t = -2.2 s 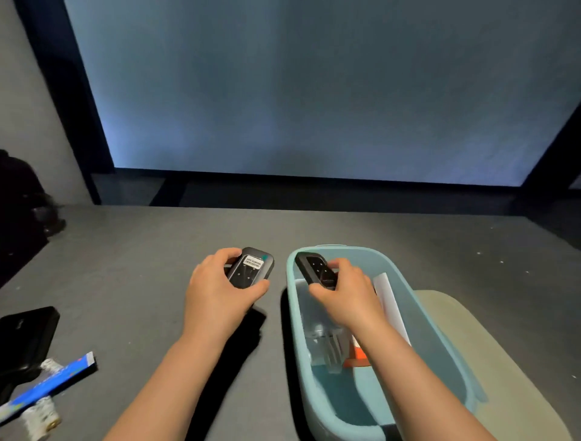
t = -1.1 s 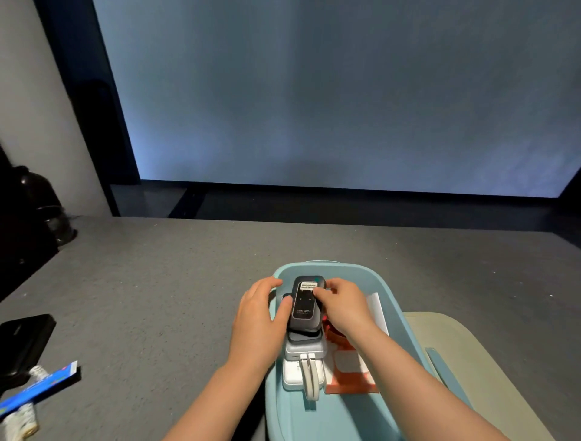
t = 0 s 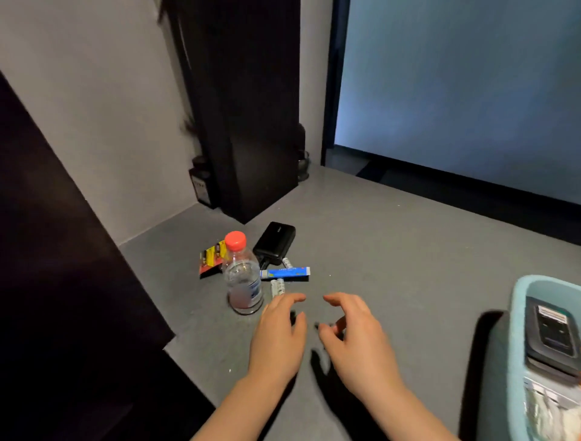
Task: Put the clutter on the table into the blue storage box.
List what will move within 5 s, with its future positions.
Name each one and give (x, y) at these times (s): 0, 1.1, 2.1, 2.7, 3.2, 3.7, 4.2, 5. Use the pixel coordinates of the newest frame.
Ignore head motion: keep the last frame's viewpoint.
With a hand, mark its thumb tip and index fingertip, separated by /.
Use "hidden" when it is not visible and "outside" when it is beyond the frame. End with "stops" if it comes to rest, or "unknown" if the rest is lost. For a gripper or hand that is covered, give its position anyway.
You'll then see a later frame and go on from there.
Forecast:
water bottle with red cap: (242, 277) (247, 277) (554, 297) outside outside outside outside outside
bunch of white batteries: (278, 287) (278, 293) outside outside outside outside stops
left hand: (302, 313)/(308, 295) (261, 298)/(235, 271) outside/(551, 288) outside outside outside outside (573, 383)/(555, 333)
right hand: (322, 322)/(319, 296) (282, 296)/(288, 296) outside outside outside outside outside outside

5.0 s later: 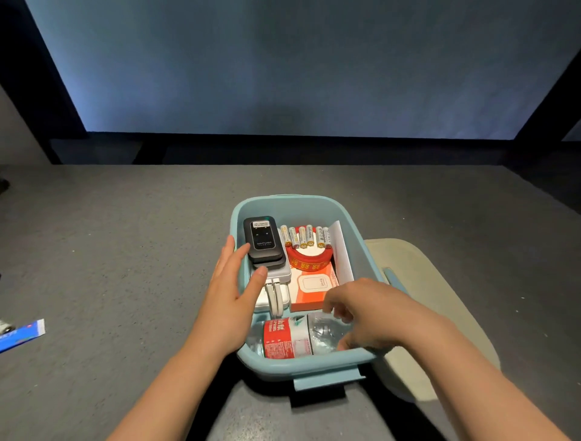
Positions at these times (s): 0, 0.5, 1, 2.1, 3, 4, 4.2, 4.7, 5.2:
single white battery: (5, 327) (5, 327) (5, 327) (100, 251) (312, 222) (320, 233) (320, 233) (320, 233) hidden
blue ointment tube: (20, 336) (20, 336) (20, 336) (53, 297) (275, 229) (326, 274) (315, 289) (294, 307) hidden
left hand: (262, 268)/(251, 239) (241, 274)/(239, 246) outside (29, 311)/(21, 295) (274, 239)/(271, 220) (251, 254)/(254, 239) (251, 252)/(251, 237) (247, 251)/(250, 238) (95, 323)/(93, 303)
right hand: (338, 345)/(322, 309) (274, 303)/(273, 278) (7, 388)/outside (96, 261)/(103, 259) (318, 219)/(322, 213) (339, 257)/(341, 257) (331, 271)/(327, 271) (311, 286)/(311, 281) (128, 301)/(129, 280)

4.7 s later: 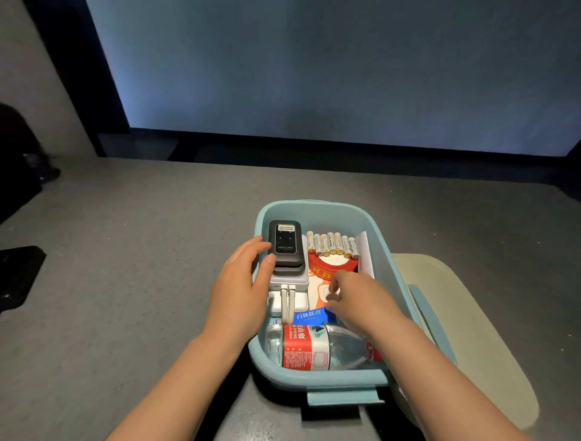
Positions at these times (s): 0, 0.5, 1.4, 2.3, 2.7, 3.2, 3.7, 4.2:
blue ointment tube: (311, 317) hidden hidden hidden hidden (297, 325) (297, 325) hidden
black power bank with strap: (18, 273) (18, 273) (14, 274) (117, 301) (145, 267) (350, 272) (336, 260) (303, 299)
yellow and red AA battery pack: outside outside outside outside (44, 243) (272, 234) (284, 236) (283, 227)
left hand: (270, 257)/(274, 244) (122, 314)/(121, 295) outside outside (38, 274)/(51, 232) (254, 250)/(273, 227) (265, 257)/(285, 228) (265, 247)/(283, 221)
right hand: (331, 299)/(332, 293) (153, 296)/(156, 276) outside/(14, 253) (88, 335)/(113, 280) (111, 309)/(144, 239) (347, 310)/(359, 246) (326, 278)/(342, 240) (324, 329)/(289, 266)

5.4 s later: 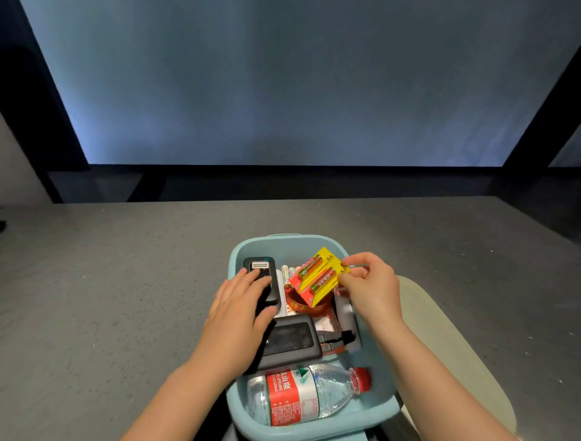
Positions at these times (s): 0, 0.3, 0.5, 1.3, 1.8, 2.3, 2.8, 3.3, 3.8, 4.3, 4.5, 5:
yellow and red AA battery pack: (318, 276) (312, 285) (308, 295) hidden hidden (264, 286) stops
pack of two large red batteries: outside outside outside outside outside (103, 319) (337, 335) (297, 304) (240, 287) stops
blue storage box: (309, 338) (309, 338) (309, 338) (309, 338) (309, 338) (309, 338) (309, 338) (309, 338) (301, 336) (256, 306) (244, 304) (248, 290)
left hand: (274, 300)/(270, 265) (273, 295)/(272, 271) (271, 294)/(274, 275) outside outside (54, 367)/(49, 329) (274, 324)/(274, 295) (268, 321)/(272, 299) (240, 298)/(253, 316) (245, 335)/(229, 353) (254, 357)/(239, 358) (278, 342)/(276, 336)
right hand: (345, 279)/(343, 266) (333, 281)/(328, 268) (331, 283)/(329, 269) (29, 393)/(18, 369) outside (84, 353)/(108, 305) (322, 352)/(335, 309) (282, 310)/(305, 294) (330, 373)/(331, 343) (334, 287)/(333, 269) (300, 319)/(300, 305) (319, 332)/(314, 331)

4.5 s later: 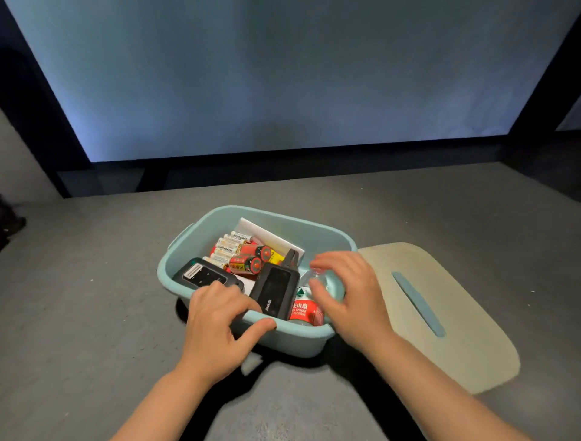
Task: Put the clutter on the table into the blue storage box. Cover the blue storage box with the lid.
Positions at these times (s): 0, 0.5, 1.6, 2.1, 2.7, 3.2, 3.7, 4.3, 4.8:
blue storage box: (259, 275) (261, 264) (279, 315) stops
cream lid with blue handle: (425, 309) (425, 309) (458, 282) (324, 215) (266, 247) (261, 250) (260, 250) (273, 247) (274, 248)
left hand: (272, 315)/(259, 318) (294, 301)/(291, 297) (321, 276)/(324, 268) (244, 242)/(254, 227) (269, 254)/(265, 231) (328, 249)/(325, 226) (327, 249)/(325, 227) (194, 266)/(165, 257) (191, 269)/(188, 249)
right hand: (312, 281)/(312, 268) (331, 292)/(326, 293) (445, 271)/(454, 267) (319, 202)/(323, 193) (275, 239)/(271, 230) (333, 242)/(339, 244) (334, 242)/(336, 229) (217, 267)/(212, 239) (217, 266)/(213, 239)

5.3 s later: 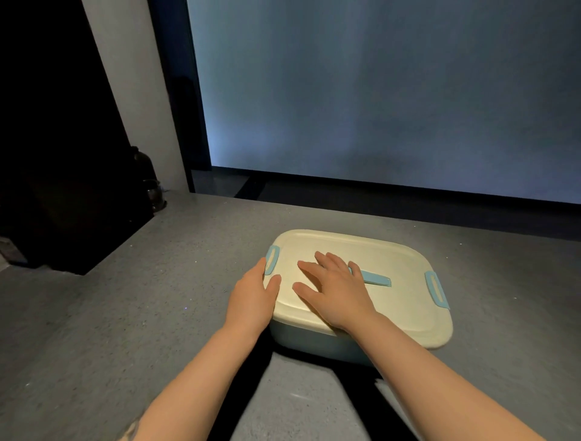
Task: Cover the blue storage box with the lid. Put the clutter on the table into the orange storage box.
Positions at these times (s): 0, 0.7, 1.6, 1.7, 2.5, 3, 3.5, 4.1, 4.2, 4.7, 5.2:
cream lid with blue handle: (356, 284) (341, 284) hidden hidden hidden hidden hidden hidden hidden hidden hidden
left hand: (277, 274)/(274, 260) (426, 356)/(434, 336) unknown
right hand: (296, 281)/(297, 261) (453, 379)/(472, 349) unknown

